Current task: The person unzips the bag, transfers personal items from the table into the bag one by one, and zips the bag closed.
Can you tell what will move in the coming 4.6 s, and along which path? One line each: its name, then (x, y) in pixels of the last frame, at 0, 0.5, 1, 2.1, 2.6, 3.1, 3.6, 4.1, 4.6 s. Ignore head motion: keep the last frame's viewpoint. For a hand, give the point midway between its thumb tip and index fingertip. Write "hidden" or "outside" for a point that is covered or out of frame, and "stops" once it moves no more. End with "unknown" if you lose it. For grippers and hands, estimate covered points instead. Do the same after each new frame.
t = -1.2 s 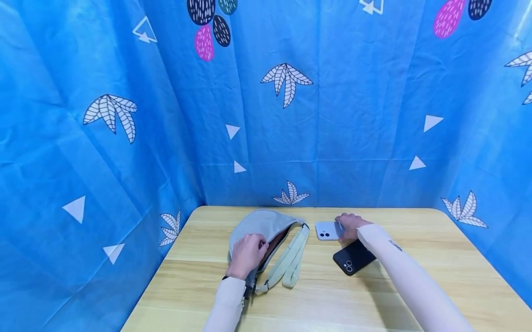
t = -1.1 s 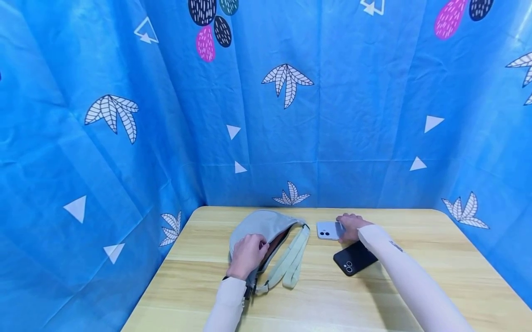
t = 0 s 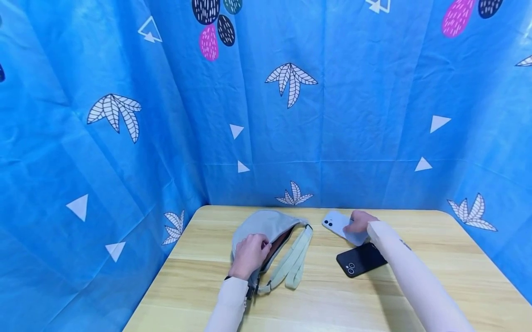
light blue smartphone: (345, 228) (345, 228) (345, 228) (335, 231) (330, 232) (328, 236) (326, 237) (320, 239) (310, 245)
right hand: (346, 229) (352, 224) (351, 227) (342, 232) (337, 236) (335, 240) (333, 241) (326, 243) (316, 249)

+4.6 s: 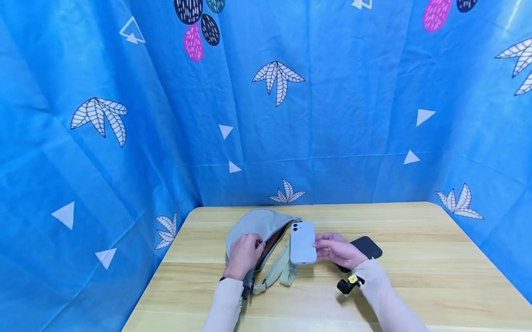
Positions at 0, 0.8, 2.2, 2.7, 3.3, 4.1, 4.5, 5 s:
light blue smartphone: (303, 243) (288, 254) (273, 242) (269, 239) hidden hidden hidden hidden
right hand: (309, 246) (294, 256) (273, 243) (266, 243) (263, 243) (265, 242) (268, 240) (296, 236)

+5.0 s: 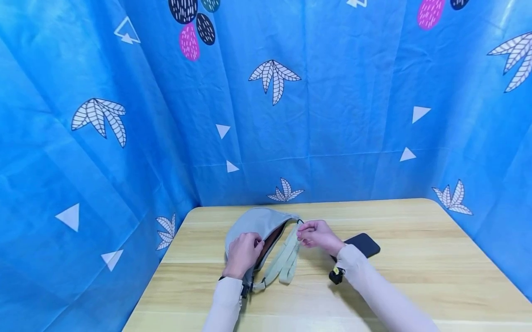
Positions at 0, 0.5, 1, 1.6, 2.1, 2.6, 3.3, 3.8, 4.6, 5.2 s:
black smartphone: (357, 248) (357, 248) (357, 248) (353, 252) (354, 252) (363, 254) (369, 257) (371, 259) (366, 269) (355, 266)
right hand: (294, 235) (318, 237) (330, 245) (342, 255) (347, 256) (352, 256) (359, 253) (367, 251) (368, 259) (361, 258)

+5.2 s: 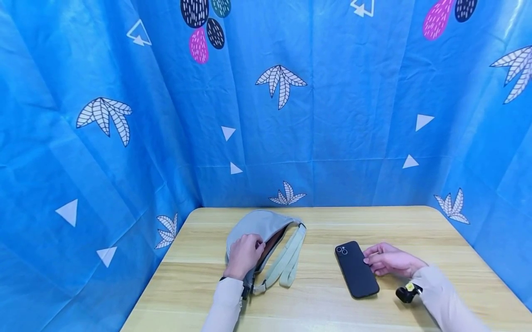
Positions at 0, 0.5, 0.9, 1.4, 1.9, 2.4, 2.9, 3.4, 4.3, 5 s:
black smartphone: (357, 269) (355, 266) (351, 262) (341, 259) (328, 258) (309, 258) (293, 258) (282, 254) (273, 245) (269, 244)
right hand: (362, 262) (362, 260) (357, 259) (348, 256) (335, 255) (315, 255) (299, 255) (290, 250) (280, 242) (272, 240)

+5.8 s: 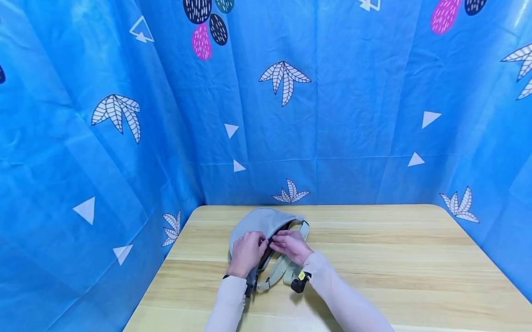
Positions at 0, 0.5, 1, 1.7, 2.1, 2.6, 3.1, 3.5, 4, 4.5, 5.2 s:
left hand: (264, 243) (264, 242) (264, 242) (264, 243) (264, 243) (265, 244) (259, 248) (238, 249) (234, 265) stops
right hand: (271, 238) (266, 237) (265, 236) (266, 237) (266, 238) (276, 234) (296, 223) (301, 219) (302, 216) (297, 217) (304, 226)

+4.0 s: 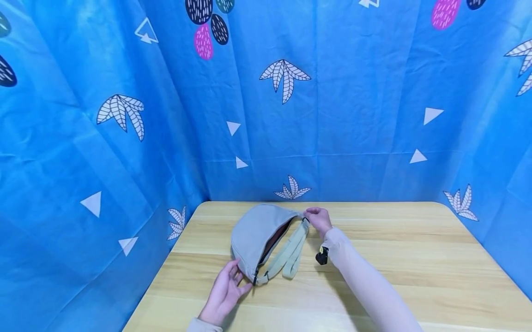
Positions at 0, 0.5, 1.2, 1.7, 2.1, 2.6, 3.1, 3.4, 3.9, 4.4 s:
gray waist bag with green strap: (263, 234) (263, 235) (265, 234) (274, 235) (287, 232) (303, 231) (314, 230) stops
left hand: (235, 259) (233, 260) (233, 259) (236, 255) (247, 247) (261, 239) (272, 233) (272, 233) (269, 238) (268, 245)
right hand: (302, 212) (298, 213) (305, 222) (318, 229) (331, 233) (346, 240) (358, 245) (358, 246) (357, 237) (322, 224)

